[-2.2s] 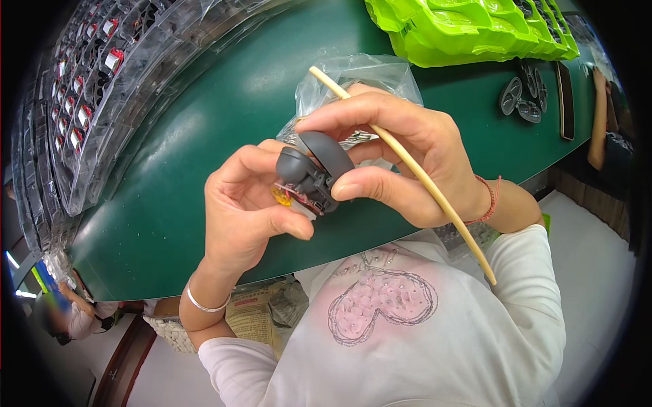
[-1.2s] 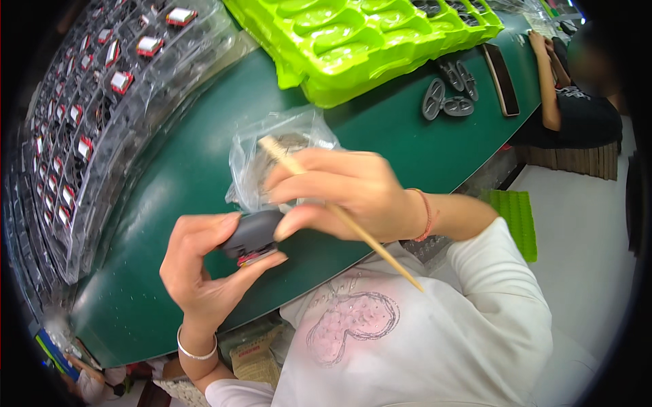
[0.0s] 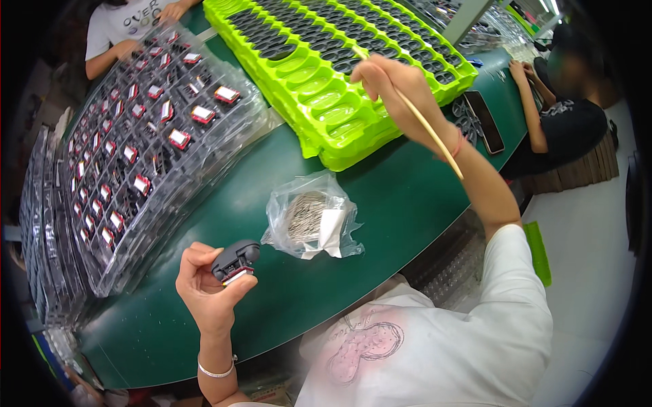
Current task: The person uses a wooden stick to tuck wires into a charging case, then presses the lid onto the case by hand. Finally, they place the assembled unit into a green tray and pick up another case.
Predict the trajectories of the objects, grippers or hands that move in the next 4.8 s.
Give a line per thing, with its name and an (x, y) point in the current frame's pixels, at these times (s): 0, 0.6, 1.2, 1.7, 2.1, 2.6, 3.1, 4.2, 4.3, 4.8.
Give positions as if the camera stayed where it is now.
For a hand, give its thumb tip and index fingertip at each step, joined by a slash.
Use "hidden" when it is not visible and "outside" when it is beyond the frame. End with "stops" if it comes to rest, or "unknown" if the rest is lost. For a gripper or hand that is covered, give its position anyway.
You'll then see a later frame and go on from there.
wooden stick: (428, 127) (335, 222) (330, 238) (319, 242) (328, 231) (327, 235) (328, 239) (329, 254) (326, 253) (314, 221)
charging case body with battery: (236, 273) (237, 263) (245, 259) (255, 257) (271, 272) (272, 273) (271, 272) (264, 269) (266, 268) (250, 256)
dark grey oval case lid: (234, 255) (232, 246) (240, 243) (250, 243) (267, 254) (267, 255) (264, 256) (256, 253) (257, 254) (242, 239)
thin metal hinge pin: hidden hidden (283, 254) (281, 259) (283, 247) hidden hidden hidden hidden (259, 231)
left hand: (253, 275)/(217, 258) (254, 270)/(220, 250) (264, 267)/(228, 248) (273, 265)/(239, 247) (299, 290)/(253, 256) (300, 291)/(253, 256) (293, 277)/(250, 259) (287, 273)/(243, 261) (288, 273)/(244, 261) (269, 263)/(228, 247)
right hand: (363, 71)/(360, 81) (325, 218)/(314, 213) (290, 256)/(286, 245) (287, 261)/(288, 249) (289, 253)/(293, 237) (288, 260)/(293, 243) (282, 241)/(290, 235) (281, 247)/(280, 240) (280, 246)/(279, 240) (288, 211)/(261, 195)

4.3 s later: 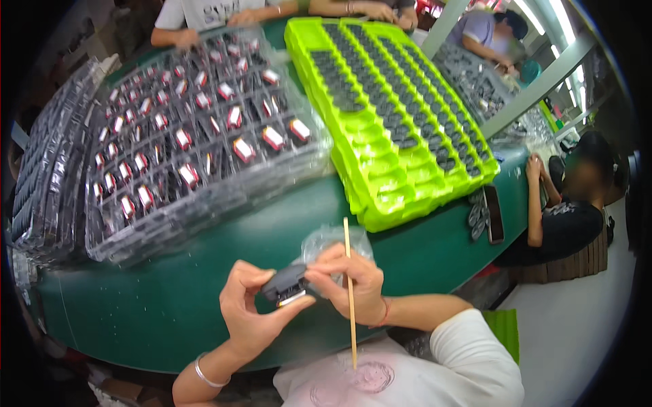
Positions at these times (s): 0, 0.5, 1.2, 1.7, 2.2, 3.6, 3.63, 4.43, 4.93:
wooden stick: (350, 293) (358, 265) (350, 243) (350, 245) (348, 245) (354, 246) (355, 247) (346, 251) (343, 252)
charging case body with battery: (289, 293) (280, 278) (283, 291) (284, 290) (285, 290) (290, 284) (290, 285) (297, 289) (298, 292)
dark grey oval case lid: (285, 278) (277, 261) (282, 273) (283, 274) (284, 274) (285, 268) (285, 268) (291, 271) (292, 274)
thin metal hinge pin: hidden (296, 259) (302, 270) (303, 271) (303, 271) (305, 265) (305, 265) (309, 271) (311, 271)
left hand: (307, 303)/(272, 281) (295, 290)/(262, 264) (304, 310)/(265, 274) (305, 310)/(268, 275) (306, 312)/(269, 276) (302, 296)/(271, 273) (302, 295)/(271, 274) (307, 299)/(275, 273) unknown
right hand: (309, 278)/(312, 272) (339, 250)/(314, 229) (356, 228)/(332, 247) (354, 233)/(335, 250) (353, 232)/(335, 250) (351, 238)/(338, 249) (351, 239)/(339, 249) (348, 236)/(336, 252) (348, 241)/(335, 254)

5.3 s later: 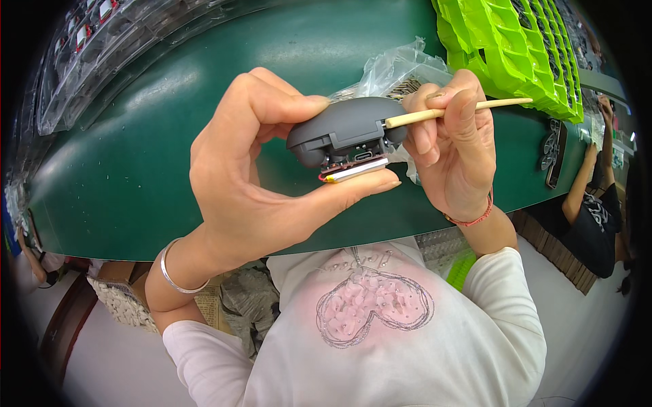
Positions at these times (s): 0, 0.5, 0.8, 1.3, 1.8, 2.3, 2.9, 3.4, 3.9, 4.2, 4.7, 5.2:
wooden stick: (458, 109) (462, 112) (488, 108) (471, 168) (460, 177) (465, 167) (462, 167) (459, 180) (525, 120) (494, 142) (492, 157) (494, 160)
charging case body with battery: (352, 157) (351, 159) (348, 156) (386, 132) (387, 132) (389, 133) (393, 139) (294, 112) hidden hidden hidden hidden
dark grey oval case lid: (346, 119) (351, 121) (354, 119) (383, 97) (369, 100) (381, 99) (385, 111) (273, 87) hidden hidden hidden hidden
left hand: (364, 179)/(322, 108) (365, 182)/(326, 112) (373, 195)/(327, 111) (376, 175)/(351, 93) (344, 145)/(308, 88) (328, 128)/(282, 31) (346, 135)/(327, 51) (266, 141)/(234, 73) unknown
right hand: (472, 96)/(443, 108) (461, 105)/(450, 118) (507, 98)/(474, 104) (389, 131)/(381, 103) (374, 151)/(398, 135) (384, 141)/(402, 127) (388, 153)/(400, 127) (386, 160)/(383, 92) (493, 66)/(524, 35) (451, 100)/(473, 59) (449, 103)/(454, 69) (445, 111)/(451, 84)

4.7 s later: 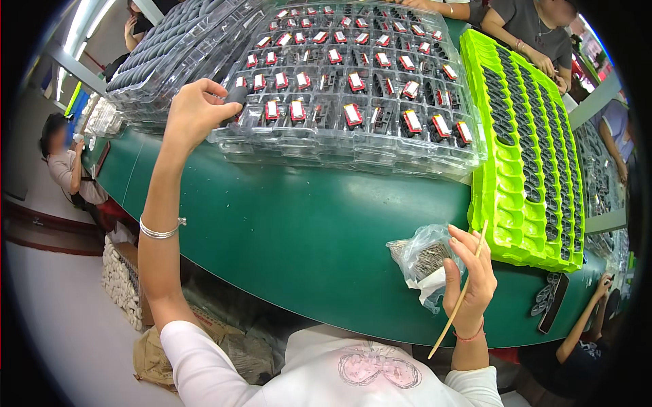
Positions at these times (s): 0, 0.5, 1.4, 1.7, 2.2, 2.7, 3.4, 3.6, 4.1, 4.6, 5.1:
wooden stick: (464, 291) (463, 292) (460, 291) (456, 292) (543, 252) (542, 229) (544, 255) (522, 266) (469, 273) (473, 277) (474, 278)
dark grey oval case lid: (235, 99) (241, 103) (253, 111) stops
charging case body with battery: hidden (265, 114) (377, 184) (394, 206) (390, 226) (385, 230) (391, 228) (391, 225) (385, 236) (387, 243) (383, 242)
dark grey oval case lid: hidden hidden hidden hidden (537, 194) (531, 194) (523, 215) (493, 231) (429, 246) (433, 257) (431, 260)
left hand: (237, 108)/(223, 99) (274, 108)/(251, 118) (371, 189)/(381, 159) (391, 221)/(395, 192) (385, 236)/(391, 215) (381, 237)/(385, 219) (390, 235)/(395, 215) (389, 236)/(394, 212) (378, 266)/(381, 205) (380, 277)/(388, 221) (375, 283)/(384, 216)
right hand: (449, 260)/(454, 244) (445, 264)/(449, 251) (439, 269)/(443, 256) (426, 278)/(439, 259) (536, 224)/(544, 214) (534, 208)/(540, 200) (519, 234)/(533, 223) (486, 251)/(508, 233) (429, 267)/(451, 233) (427, 276)/(453, 240) (426, 278)/(453, 242)

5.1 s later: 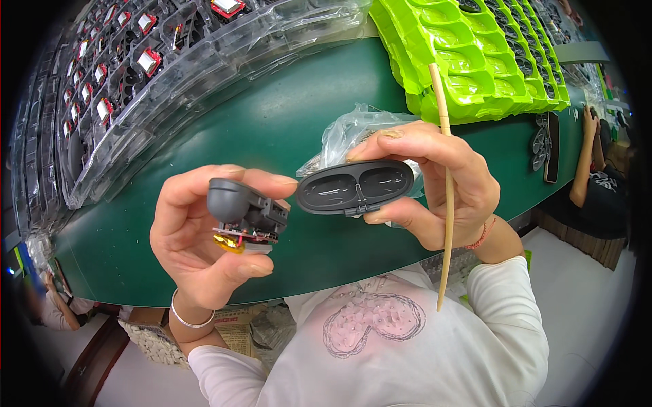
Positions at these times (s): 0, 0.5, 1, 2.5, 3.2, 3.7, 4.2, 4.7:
wooden stick: (449, 185) (453, 183) (519, 206) (559, 113) (483, 199) (436, 176) (381, 170) (364, 191)
charging case body with battery: (247, 215) (254, 165) (279, 181) (280, 172) (289, 170) (281, 172) (288, 174) (295, 185)
dark grey oval case lid: (354, 187) (358, 179) (505, 155) (540, 159) stops
dark grey oval case lid: hidden hidden hidden (545, 69) (400, 166) (359, 154) (326, 148) (329, 151)
left hand: (274, 284)/(225, 170) (245, 190)/(246, 129) (278, 209)/(273, 156) (277, 194)/(271, 153) (289, 193)/(285, 151) (286, 204)/(275, 151) (301, 206)/(276, 160) (303, 221)/(287, 164)
right hand: (366, 213)/(377, 139) (371, 210)/(385, 138) (504, 168)/(525, 156) (550, 90)/(558, 71) (421, 188)/(450, 181) (387, 171)/(395, 162) (345, 168)/(351, 135) (334, 175)/(326, 116)

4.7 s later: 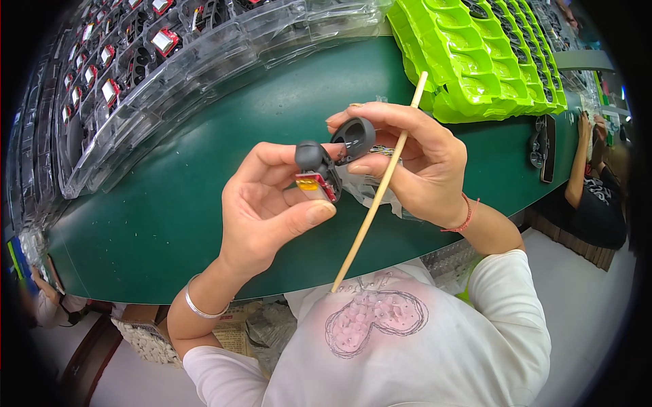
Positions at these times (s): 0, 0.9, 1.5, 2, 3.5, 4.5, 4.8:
wooden stick: (385, 181) (416, 205) (406, 207) (410, 204) (394, 174) (425, 195) (422, 197)
charging case body with battery: (317, 173) (322, 176) (333, 185) (332, 190) (291, 186) (325, 199) (330, 204)
dark grey oval case lid: (352, 140) (367, 163) (364, 170) (368, 170) (292, 162) (329, 175) (332, 179)
left hand: (324, 209)/(309, 152) (317, 207)/(319, 146) (323, 221)/(329, 156) (325, 225)/(322, 160) (316, 205)/(269, 151) (348, 222)/(316, 162) (355, 234)/(321, 167)
right hand: (355, 165)/(352, 106) (373, 180)/(356, 121) (368, 199)/(357, 131) (370, 201)/(360, 140) (380, 168)/(385, 155) (372, 192)/(387, 175) (369, 195)/(385, 177)

